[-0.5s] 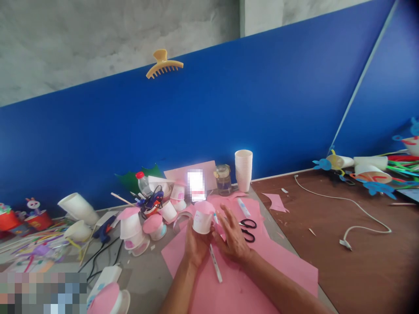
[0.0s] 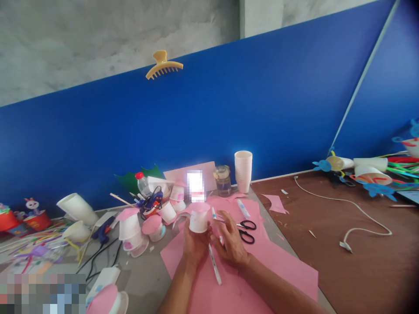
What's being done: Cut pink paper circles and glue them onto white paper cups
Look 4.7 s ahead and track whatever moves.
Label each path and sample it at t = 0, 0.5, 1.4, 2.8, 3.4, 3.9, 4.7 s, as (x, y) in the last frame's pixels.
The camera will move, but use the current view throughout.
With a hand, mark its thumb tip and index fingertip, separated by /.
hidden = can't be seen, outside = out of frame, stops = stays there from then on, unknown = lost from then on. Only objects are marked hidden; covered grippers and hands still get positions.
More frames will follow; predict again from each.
white paper cup with pink top: (199, 217) (191, 214) (192, 214) (203, 215) (200, 221) (214, 229) (214, 230)
left hand: (192, 217)/(203, 218) (185, 218)/(197, 216) (194, 220)/(200, 220) (201, 218)/(210, 219) (194, 218)/(207, 220) (207, 223)/(221, 232) (209, 223)/(224, 231)
right hand: (216, 235)/(210, 220) (216, 231)/(213, 217) (217, 230)/(212, 222) (213, 238)/(208, 221) (221, 231)/(216, 223) (225, 220)/(222, 212) (224, 221)/(219, 212)

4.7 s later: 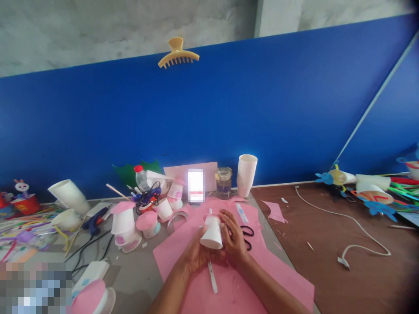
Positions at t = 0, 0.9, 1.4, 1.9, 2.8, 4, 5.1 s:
white paper cup with pink top: (211, 233) (211, 232) (211, 232) (200, 220) (177, 216) (168, 221) (167, 226)
left hand: (206, 225)/(221, 234) (205, 224)/(221, 229) (204, 223)/(220, 227) (196, 220)/(206, 220) (184, 218)/(173, 211) (173, 226)/(163, 219) (172, 230)/(162, 223)
right hand: (222, 225)/(218, 215) (223, 225)/(219, 217) (222, 224)/(219, 221) (227, 222)/(225, 213) (222, 223)/(220, 216) (217, 227)/(214, 222) (217, 228)/(214, 223)

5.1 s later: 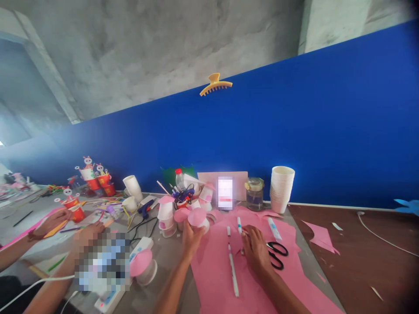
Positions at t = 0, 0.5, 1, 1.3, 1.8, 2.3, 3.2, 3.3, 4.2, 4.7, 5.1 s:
white paper cup with pink top: (198, 221) (172, 233) (169, 240) (168, 232) (170, 237) stops
white marker with pink tip: (233, 270) (233, 270) (233, 270) (233, 270) (233, 270) (233, 270) (233, 270) (233, 270) (230, 232) (240, 225) (236, 232)
left hand: (202, 226)/(194, 218) (177, 236)/(170, 234) unknown
right hand: (244, 234)/(241, 230) (244, 234)/(242, 230) (245, 235)/(243, 230) (244, 236)/(242, 231) (245, 235)/(241, 229) (241, 243)/(236, 237) (241, 243)/(239, 239) (242, 243)/(239, 238) (237, 247)/(231, 247) (246, 238)/(238, 231) (241, 239)/(235, 233)

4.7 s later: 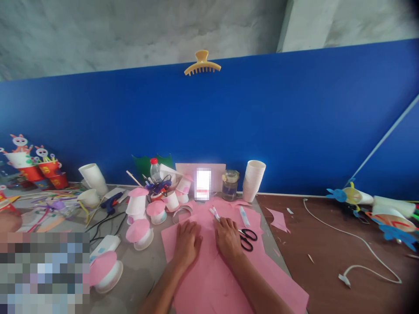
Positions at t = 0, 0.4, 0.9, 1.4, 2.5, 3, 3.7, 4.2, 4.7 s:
white marker with pink tip: (216, 215) (212, 223) (206, 230) (201, 239) (196, 260) (200, 255) (198, 250) (198, 251) (198, 257)
left hand: (198, 236)/(201, 226) (198, 231)/(202, 225) (196, 225)/(197, 226) (193, 224)/(192, 226) (192, 224)/(193, 222) (193, 224)/(194, 220) (196, 226)/(198, 221) (196, 225)/(198, 222) (196, 231)/(197, 226)
right hand: (220, 227)/(213, 221) (215, 228)/(210, 223) (211, 235)/(209, 227) (211, 240)/(209, 230) (200, 260)/(191, 253) (202, 253)/(194, 252) (201, 250)/(196, 251) (201, 249)/(197, 253) (202, 250)/(200, 260)

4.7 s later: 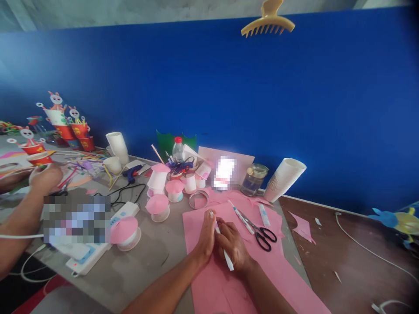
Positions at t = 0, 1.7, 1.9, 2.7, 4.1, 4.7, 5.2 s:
white marker with pink tip: (223, 246) (227, 228) (227, 226) (206, 202) stops
small white marker cap: (212, 215) (225, 207) (228, 204) hidden hidden hidden hidden
black-handled scissors: (261, 234) (261, 234) (261, 234) (261, 234) (259, 235) (249, 226) (276, 238)
right hand: (220, 237)/(216, 246) (222, 231)/(219, 218) (224, 228)/(221, 215) (219, 207)/(215, 192) (264, 242)/(259, 237) (252, 234)/(247, 229) (255, 216)/(254, 208)

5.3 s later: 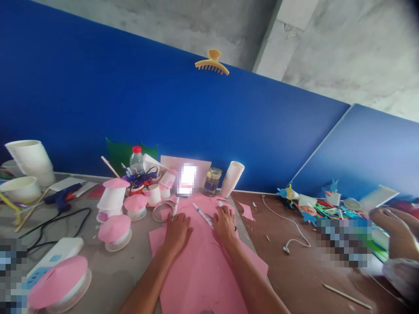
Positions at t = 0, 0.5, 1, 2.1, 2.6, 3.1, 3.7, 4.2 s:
roll of tape: (163, 212) (165, 207) (168, 210) (197, 209) (199, 214) (202, 230) (193, 233) (191, 233)
large pink paper sheet: (203, 262) (203, 262) (200, 275) (216, 273) stops
left hand: (190, 228)/(190, 221) (171, 217)/(170, 216) (169, 217)/(171, 219) (194, 220)/(198, 220) (196, 223)/(200, 225) (195, 224)/(196, 221) (181, 216)/(185, 213) (181, 215)/(185, 213)
right hand: (217, 214)/(215, 207) (211, 217)/(207, 214) (180, 258)/(177, 242) (198, 244)/(194, 226) (211, 214)/(208, 212) (205, 223)/(202, 217) (191, 245)/(191, 219) (187, 253)/(189, 220)

